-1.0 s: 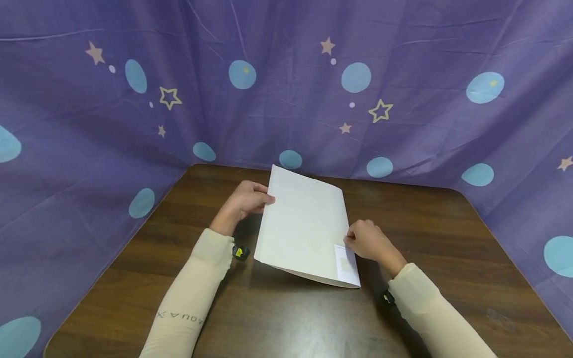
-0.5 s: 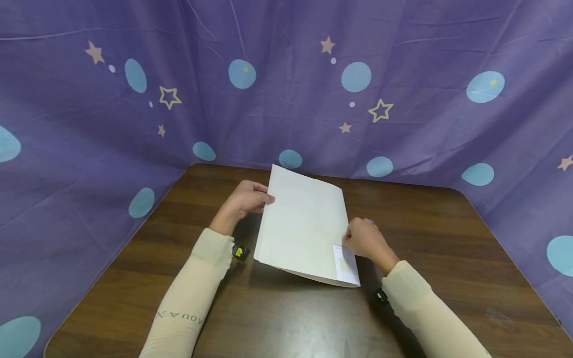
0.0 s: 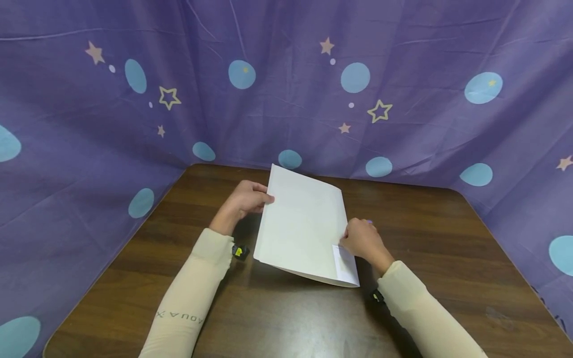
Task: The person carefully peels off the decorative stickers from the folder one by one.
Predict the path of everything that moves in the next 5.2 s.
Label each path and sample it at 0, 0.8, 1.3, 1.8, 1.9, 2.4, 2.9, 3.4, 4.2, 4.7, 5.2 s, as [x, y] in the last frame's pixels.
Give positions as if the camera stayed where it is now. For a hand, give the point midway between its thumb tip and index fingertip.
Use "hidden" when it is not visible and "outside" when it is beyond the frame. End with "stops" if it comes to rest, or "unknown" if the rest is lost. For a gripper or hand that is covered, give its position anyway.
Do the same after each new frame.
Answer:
right hand: [342, 243] [339, 239] [339, 241] [345, 239] [345, 239] [342, 240] [349, 243] [356, 242] [366, 236] [369, 234] [362, 239]

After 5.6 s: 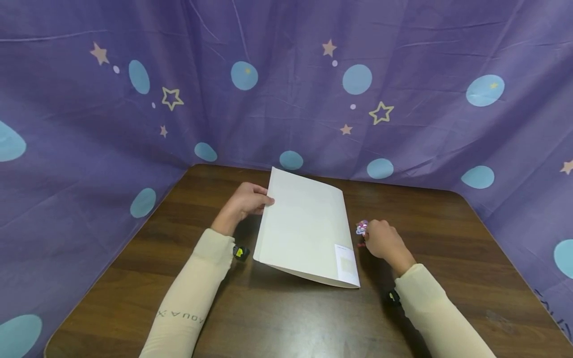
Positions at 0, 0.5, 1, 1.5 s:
left hand: [265, 199] [261, 208] [258, 217] [257, 221]
right hand: [362, 239] [351, 231] [333, 224] [327, 230]

